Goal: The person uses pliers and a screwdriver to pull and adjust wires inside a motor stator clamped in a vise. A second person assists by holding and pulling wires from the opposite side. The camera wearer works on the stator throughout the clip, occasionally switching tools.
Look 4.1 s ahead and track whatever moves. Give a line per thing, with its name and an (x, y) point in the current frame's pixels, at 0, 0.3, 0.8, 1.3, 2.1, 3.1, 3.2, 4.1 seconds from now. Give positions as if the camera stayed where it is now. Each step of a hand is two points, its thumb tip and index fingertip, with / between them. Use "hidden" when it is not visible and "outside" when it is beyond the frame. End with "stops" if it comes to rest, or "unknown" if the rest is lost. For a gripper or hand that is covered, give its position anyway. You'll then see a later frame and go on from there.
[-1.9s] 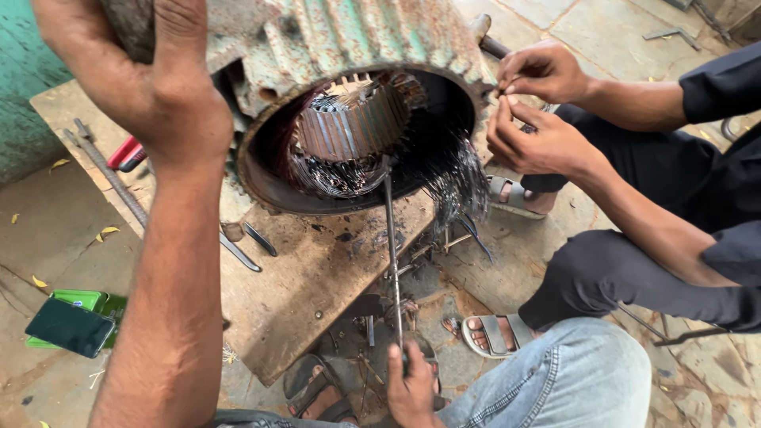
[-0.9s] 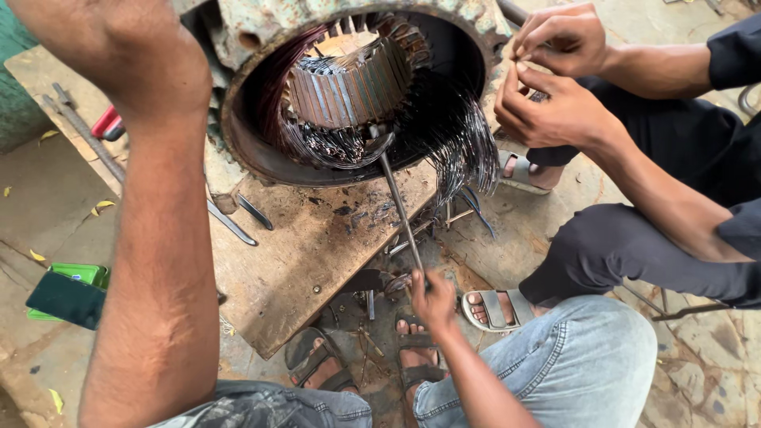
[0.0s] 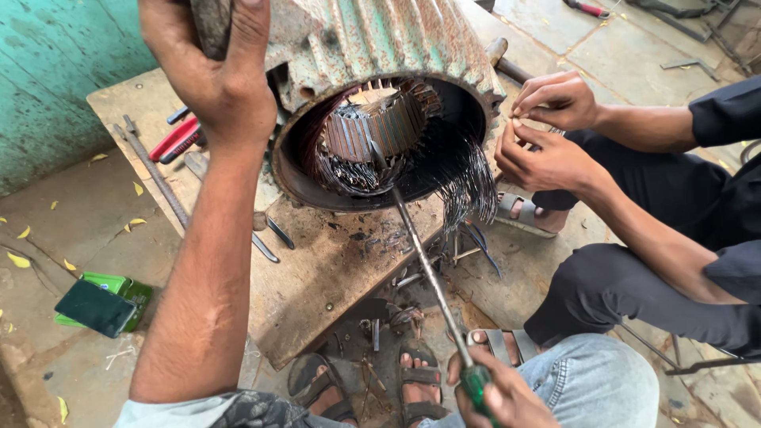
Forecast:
long screwdriver with green handle: (444, 307) (413, 305) (416, 314) (404, 302) (389, 270) (405, 308) (410, 300) (429, 278)
left hand: (249, 2)/outside outside (244, 13)/outside (238, 18)/outside (247, 3)/outside (267, 3)/outside stops
right hand: (486, 387)/(440, 375) (428, 369)/(411, 366) (459, 391)/(434, 394) (424, 357)/(414, 367) (400, 304)/(402, 303) (420, 361)/(417, 379) (425, 363)/(415, 379) (455, 326)/(465, 331)

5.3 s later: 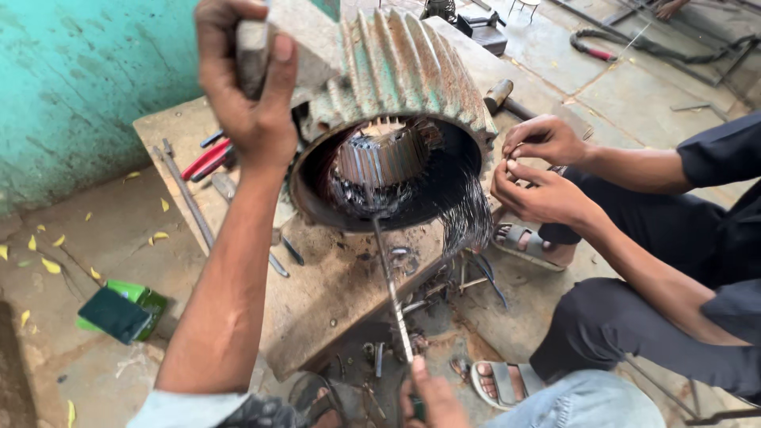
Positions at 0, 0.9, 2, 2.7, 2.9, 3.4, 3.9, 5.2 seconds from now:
long screwdriver with green handle: (397, 315) (400, 308) (392, 324) (403, 329) (407, 334) (433, 275) (407, 316) (394, 357)
left hand: (287, 38)/(264, 29) (285, 43)/(264, 29) (397, 331)/(387, 327) (411, 326)/(397, 325) (424, 316)/(402, 322) (470, 251)/(437, 283) (437, 306)/(404, 326) (441, 379)/(403, 384)
right hand: (417, 362)/(408, 405) (400, 379)/(414, 382) (386, 372)/(393, 368) (394, 377)/(401, 359) (455, 400)/(445, 350) outside/(513, 410) outside/(425, 427) (406, 390)/(408, 367)

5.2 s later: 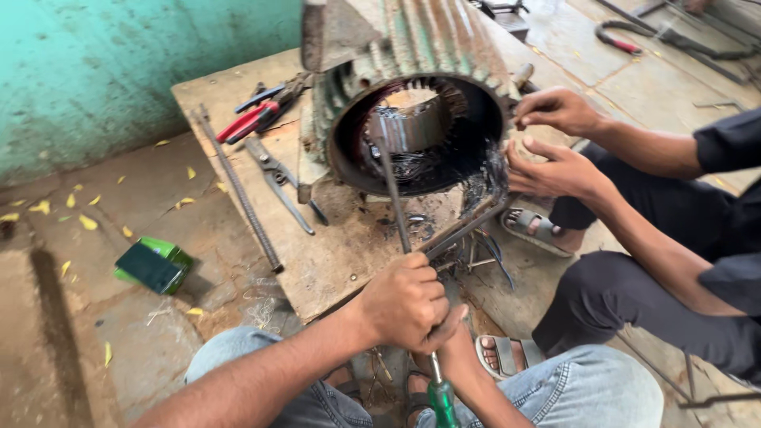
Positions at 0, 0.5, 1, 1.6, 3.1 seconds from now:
long screwdriver with green handle: (416, 291) (333, 265) (252, 278) (242, 235) (217, 249)
left hand: (460, 311)/(423, 315) (380, 269)/(348, 290) (237, 226)/(219, 278) (195, 255)/(254, 258) (179, 247)/(249, 267)
right hand: (417, 339)/(420, 319) (388, 354)/(389, 335) (368, 390)/(369, 372) (383, 377)/(392, 357) (610, 262)/(594, 253)

